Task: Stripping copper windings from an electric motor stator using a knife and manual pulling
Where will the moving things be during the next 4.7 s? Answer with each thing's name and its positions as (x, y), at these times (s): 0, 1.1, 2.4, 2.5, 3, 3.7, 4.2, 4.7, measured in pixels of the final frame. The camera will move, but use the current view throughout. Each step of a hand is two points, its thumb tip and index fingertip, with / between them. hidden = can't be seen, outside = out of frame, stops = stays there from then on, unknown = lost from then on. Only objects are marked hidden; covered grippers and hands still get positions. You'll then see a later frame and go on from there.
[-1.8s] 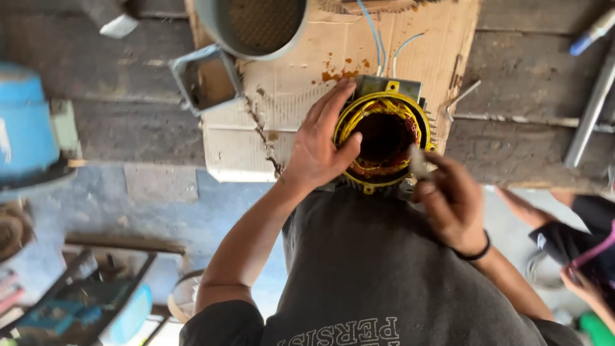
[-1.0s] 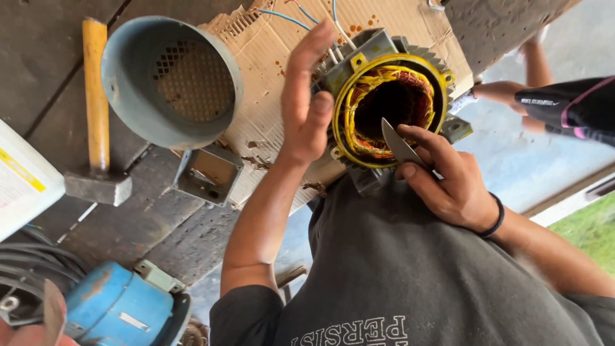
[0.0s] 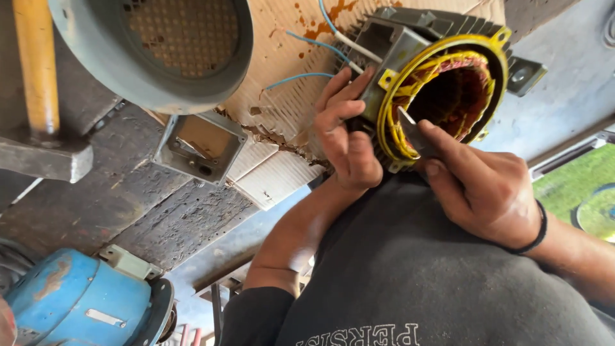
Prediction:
left hand: (360, 133)/(359, 110) (385, 139)/(372, 74) (387, 124)/(375, 62) (387, 125)/(376, 63) (390, 126)/(377, 63) (384, 129)/(376, 68) (372, 124)/(375, 69) (374, 125)/(376, 69)

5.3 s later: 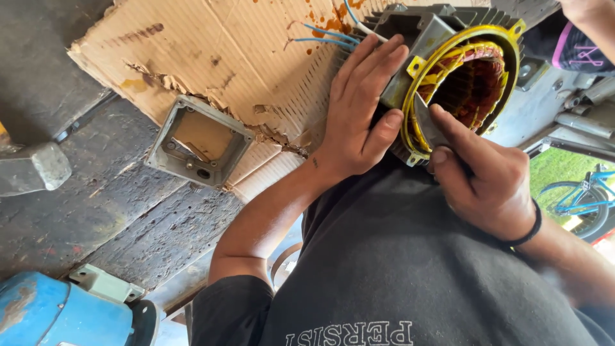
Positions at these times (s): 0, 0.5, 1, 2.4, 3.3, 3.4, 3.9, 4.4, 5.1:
electric motor stator with yellow rim: (450, 85) (452, 86) (475, 79) (463, 83) (459, 86) (461, 87) (465, 91) (485, 98) (480, 87)
small steel knife: (431, 133) (432, 147) (444, 152) (435, 132) (437, 135) (442, 145) (496, 110) (532, 26) outside
left hand: (396, 113)/(401, 54) (397, 117)/(399, 60) (422, 137)/(424, 119) (415, 131)/(410, 64) (410, 132)/(407, 67) (411, 133)/(408, 68) (406, 129)/(416, 107) (415, 118)/(433, 131) (442, 104)/(437, 109)
right hand: (441, 149)/(439, 111) (440, 161)/(433, 124) (453, 168)/(443, 130) (451, 155)/(439, 112) (452, 158)/(439, 113) (457, 169)/(443, 126) (511, 136)/(502, 95) (531, 46)/(523, 2) outside

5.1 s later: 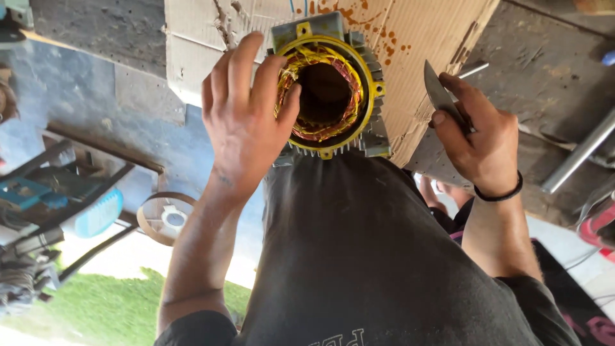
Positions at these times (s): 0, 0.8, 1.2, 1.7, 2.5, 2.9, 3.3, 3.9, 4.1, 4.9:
electric motor stator with yellow rim: (322, 93) (319, 92) (324, 91) (325, 91) (319, 88) (321, 92) (325, 90) (328, 84) (332, 82) (342, 100)
small steel knife: (443, 99) (451, 99) (419, 109) (417, 110) (449, 76) (429, 68) (438, 71) (415, 112) (405, 114) (405, 114)
left hand: (295, 78)/(280, 61) (305, 74)/(302, 77) (279, 70)/(288, 67) (282, 71)/(293, 83) (305, 66)/(304, 84) (315, 67)/(311, 83) (296, 81)/(294, 76) (278, 64)/(279, 65) (281, 56)/(281, 53) (262, 51)/(264, 48)
right hand: (440, 112)/(445, 82) (451, 112)/(451, 80) (419, 121)/(416, 93) (416, 121)/(414, 92) (448, 86)/(440, 61) (428, 78)/(419, 50) (437, 83)/(434, 55) (409, 110)/(415, 99) (427, 105)/(427, 91) (305, 77)/(313, 79)

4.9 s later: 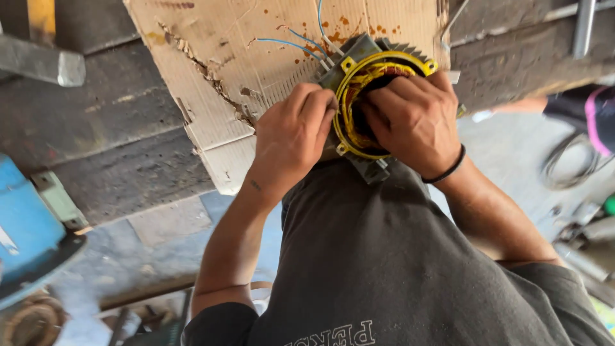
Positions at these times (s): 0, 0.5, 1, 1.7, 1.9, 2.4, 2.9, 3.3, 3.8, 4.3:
short yellow binding string: hidden hidden hidden hidden hidden (401, 123) (445, 93) (471, 76) (450, 59) (428, 42)
left hand: (332, 106)/(333, 103) (339, 117)/(346, 93) (352, 101)/(352, 97) (324, 127)/(329, 118) (325, 126)/(329, 117) (359, 126)/(356, 95) (345, 89)/(338, 101) (331, 126)/(334, 134) (263, 108)/(256, 100) (272, 104)/(282, 92)
right hand: (366, 104)/(373, 101) (369, 118)/(376, 108) (381, 138)/(378, 128) (351, 80)/(375, 82) (353, 75)/(371, 85) (442, 110)/(433, 112) (494, 87)/(488, 96) (487, 72)/(481, 77) (457, 60)/(460, 51) (420, 107)/(422, 103)

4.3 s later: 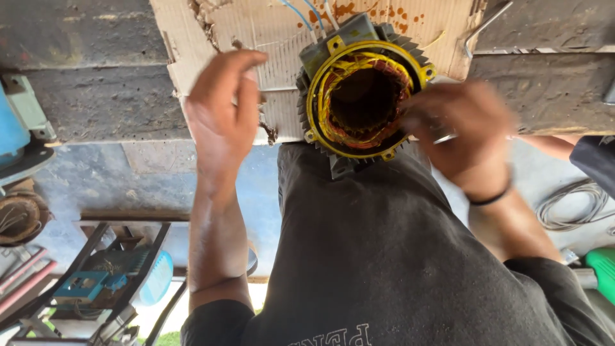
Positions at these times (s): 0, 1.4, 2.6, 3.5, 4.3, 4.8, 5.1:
left hand: (243, 65)/(260, 55) (304, 106)/(307, 92) (304, 103)/(306, 87) (307, 92)/(305, 87) (304, 98)/(303, 84) (297, 95)/(297, 80) (294, 91)/(289, 77)
right hand: (405, 113)/(408, 108) (343, 113)/(342, 110) (341, 110)/(343, 115) (336, 100)/(339, 112) (336, 103)/(338, 101) (338, 94)/(343, 105) (329, 113)/(337, 118)

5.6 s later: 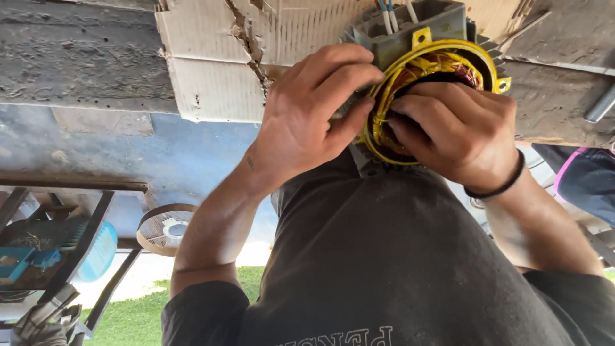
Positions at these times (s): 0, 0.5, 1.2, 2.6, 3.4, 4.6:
yellow binding string strand: hidden hidden (371, 118) (361, 95) hidden (336, 144)
left hand: (375, 93)/(379, 77) (375, 102)/(379, 80) (369, 133)/(357, 129) (353, 109)/(352, 84) (346, 107)/(343, 80) (298, 176)/(301, 157)
right hand: (393, 106)/(403, 106) (385, 151)/(386, 142) (406, 134)/(402, 125) (390, 117)/(397, 122) (391, 126)/(393, 120) (378, 144)/(402, 131)

